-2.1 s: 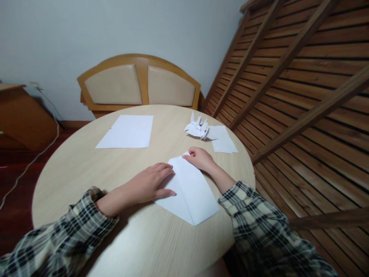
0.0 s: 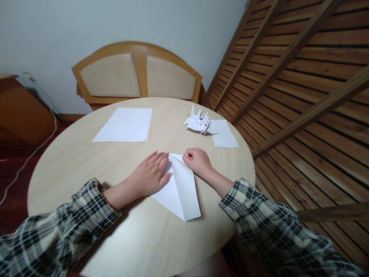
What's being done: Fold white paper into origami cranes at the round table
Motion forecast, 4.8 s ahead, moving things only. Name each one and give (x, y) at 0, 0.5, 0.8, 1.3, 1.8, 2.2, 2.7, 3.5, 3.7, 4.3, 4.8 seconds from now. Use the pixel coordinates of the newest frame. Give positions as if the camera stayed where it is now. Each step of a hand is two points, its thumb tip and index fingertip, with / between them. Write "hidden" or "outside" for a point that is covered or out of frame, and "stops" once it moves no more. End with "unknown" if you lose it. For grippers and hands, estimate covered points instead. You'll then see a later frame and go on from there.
white paper folded into a triangle: (171, 189) (170, 189) (170, 188) (163, 185) (153, 185) (168, 208) (184, 224) (183, 223) (184, 224) (177, 215) (159, 191)
white rectangular paper strip: (186, 188) (182, 186) (185, 185) (184, 186) (169, 191) (186, 205) (198, 208) (199, 208) (199, 208) (194, 203) (176, 191)
left hand: (171, 173)/(169, 159) (171, 173)/(171, 160) (171, 173)/(170, 161) (166, 154)/(165, 161) (168, 156)/(164, 160) (165, 157)/(163, 160) (162, 176)/(162, 178) (167, 174)/(168, 177) (164, 175)/(166, 178) (154, 152)/(156, 154) (164, 156)/(162, 158)
right hand: (186, 156)/(187, 162) (185, 158)/(188, 164) (185, 152)/(190, 159) (193, 137)/(183, 147) (170, 154)/(177, 162) (169, 166)/(180, 171) (172, 179)/(180, 181) (172, 177)/(179, 180) (172, 178)/(178, 182) (171, 172)/(182, 175) (170, 156)/(178, 164)

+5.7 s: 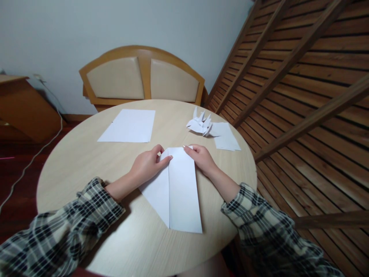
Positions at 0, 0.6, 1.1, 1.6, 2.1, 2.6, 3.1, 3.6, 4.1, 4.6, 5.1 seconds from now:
white rectangular paper strip: (184, 189) (188, 190) (188, 190) (188, 190) (185, 191) (180, 190) (177, 188) (175, 185) (174, 186) (181, 190) (181, 188)
left hand: (171, 157)/(164, 156) (167, 163)/(167, 161) (168, 164)/(168, 161) (166, 164)/(168, 159) (165, 165)/(167, 160) (164, 165)/(168, 159) (163, 165)/(168, 160) (163, 165)/(168, 160) stops
right hand: (183, 146)/(189, 156) (183, 156)/(191, 160) (183, 156)/(189, 159) (184, 154)/(189, 160) (185, 158)/(189, 164) (185, 160)/(188, 166) (184, 162)/(186, 167) (183, 162)/(185, 167) (184, 163)/(186, 169) (184, 160)/(190, 165) (185, 161)/(192, 165)

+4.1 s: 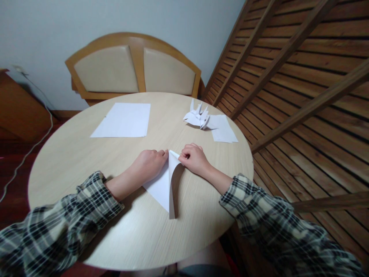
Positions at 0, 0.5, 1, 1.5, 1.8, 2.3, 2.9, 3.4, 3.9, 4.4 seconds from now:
white paper folded into a triangle: (161, 184) (163, 183) (162, 180) (162, 175) (158, 180) (169, 174) (169, 178) (170, 176) (170, 174) (170, 169)
white rectangular paper strip: (172, 179) (180, 183) (179, 181) (179, 174) (176, 175) (177, 163) (188, 170) (185, 168) (184, 165) (180, 159)
left hand: (160, 159)/(166, 153) (162, 158)/(165, 154) (162, 157)/(166, 151) (161, 151)/(164, 145) (166, 164)/(169, 153) (170, 160)/(169, 149) (170, 165)/(172, 153) (169, 163)/(170, 150) (169, 162)/(170, 150) (170, 159)/(169, 148)
right hand: (181, 156)/(184, 162) (181, 153)/(187, 158) (183, 154)/(190, 158) (185, 150)/(193, 155) (184, 147)/(193, 152) (185, 142)/(190, 152) (190, 147)/(195, 151) (191, 152)/(196, 155) (190, 147)/(196, 149) (186, 151)/(185, 152)

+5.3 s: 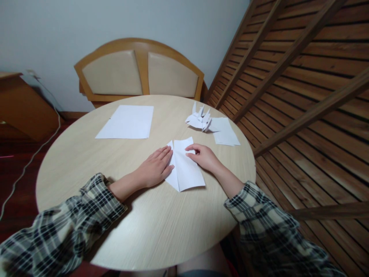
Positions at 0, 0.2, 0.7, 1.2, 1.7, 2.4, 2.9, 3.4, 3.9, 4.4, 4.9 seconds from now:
white paper folded into a triangle: (172, 174) (172, 174) (173, 174) (170, 168) (171, 168) (170, 171) (171, 166) (168, 160) (168, 159) (165, 152) (165, 150)
white rectangular paper strip: (187, 165) (187, 165) (186, 165) (183, 156) (183, 157) (185, 158) (184, 159) (183, 152) (184, 153) (184, 150) (185, 150)
left hand: (173, 167)/(172, 152) (173, 166)/(171, 152) (172, 166)/(172, 152) (171, 160)/(169, 151) (170, 163)/(168, 150) (171, 165)/(170, 152) (170, 163)/(168, 150) (169, 159)/(167, 151) (168, 161)/(167, 149) (168, 158)/(167, 150) (168, 161)/(166, 149)
right hand: (187, 155)/(185, 151) (188, 153)/(185, 151) (191, 158)/(186, 156) (186, 156)/(183, 155) (189, 156)/(182, 155) (186, 151)/(183, 150) (191, 158)/(184, 155) (184, 157)/(183, 154) (189, 160)/(184, 159) stops

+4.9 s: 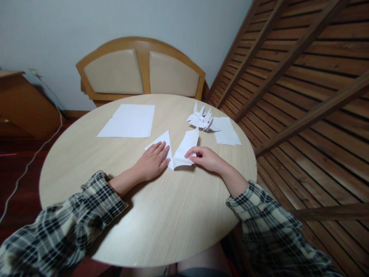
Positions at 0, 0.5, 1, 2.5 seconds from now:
white rectangular paper strip: (186, 148) (184, 147) (184, 148) (223, 130)
right hand: (190, 159)/(185, 159) (187, 160)/(183, 158) (186, 163)/(183, 160) (230, 136)/(229, 130)

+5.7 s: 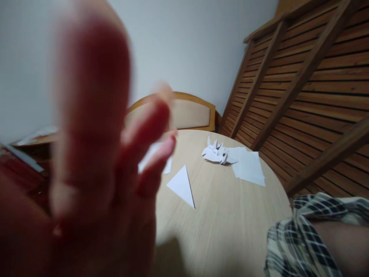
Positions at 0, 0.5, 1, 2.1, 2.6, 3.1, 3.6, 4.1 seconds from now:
white paper folded into a triangle: (183, 185) (183, 185) (186, 189) (183, 189) (179, 189) (182, 180) (178, 175) (182, 167)

